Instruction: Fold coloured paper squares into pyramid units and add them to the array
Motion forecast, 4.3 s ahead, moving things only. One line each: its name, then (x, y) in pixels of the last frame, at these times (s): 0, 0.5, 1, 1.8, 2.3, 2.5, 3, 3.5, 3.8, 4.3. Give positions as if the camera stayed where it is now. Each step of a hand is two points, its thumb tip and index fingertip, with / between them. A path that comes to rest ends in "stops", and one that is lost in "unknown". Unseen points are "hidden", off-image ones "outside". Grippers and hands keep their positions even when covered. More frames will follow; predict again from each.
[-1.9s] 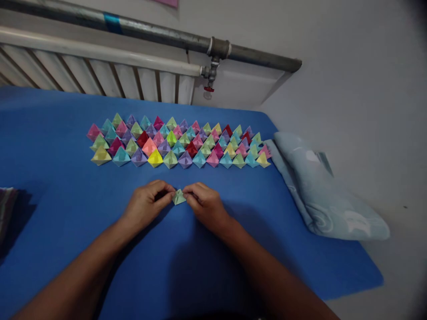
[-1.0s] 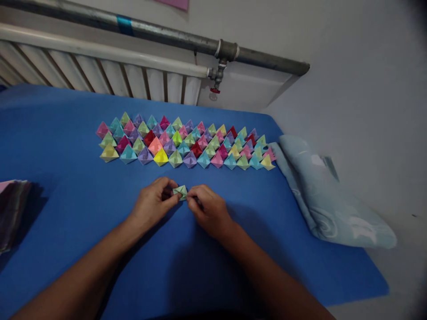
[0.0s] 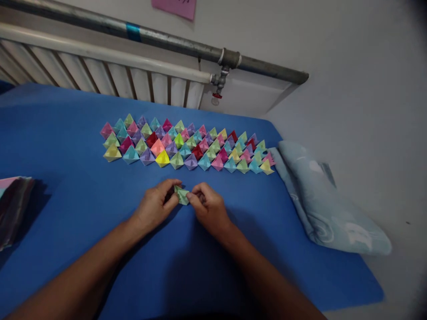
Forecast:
light green folded paper unit: (182, 196) (186, 201) (184, 205) (181, 201) (186, 192) (184, 195) (182, 204) (185, 204) (183, 198) (185, 204)
left hand: (179, 193)/(182, 184) (182, 197)/(189, 189) (183, 199)/(184, 201) (180, 194)/(179, 195) (185, 191)/(179, 191) (182, 190)/(179, 186) (180, 203)/(185, 198) (185, 202)/(187, 196) (182, 194)/(186, 192) (182, 196)/(185, 197)

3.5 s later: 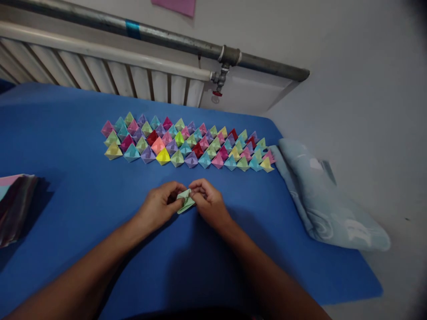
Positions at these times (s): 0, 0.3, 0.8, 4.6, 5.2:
light green folded paper unit: (185, 201) (184, 195) (185, 200) (177, 194) (178, 196)
left hand: (186, 199)/(188, 193) (183, 191)/(186, 189) (183, 193)/(186, 194) (175, 189)/(176, 192) (178, 188)/(179, 190)
right hand: (191, 192)/(189, 189) (189, 194)/(188, 186) (191, 194)/(183, 193) (292, 193)/(273, 184) (183, 190)/(177, 186)

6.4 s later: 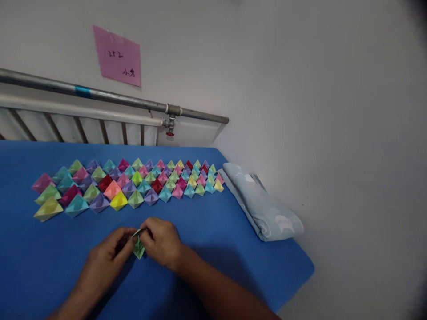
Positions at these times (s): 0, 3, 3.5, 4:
right hand: (143, 231)/(138, 234) (226, 190)/(224, 190) (224, 191)/(222, 190) (221, 191)/(220, 190)

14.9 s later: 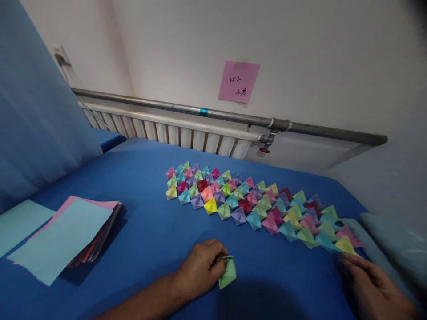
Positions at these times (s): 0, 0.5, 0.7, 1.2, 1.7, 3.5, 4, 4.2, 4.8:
right hand: (341, 258)/(341, 256) (339, 257)/(340, 254) (340, 258)/(339, 255) (344, 260)/(340, 256) (346, 260)/(339, 256) (387, 277)/(379, 270) (388, 278)/(384, 273) (387, 276)/(383, 272) (383, 275)/(379, 270)

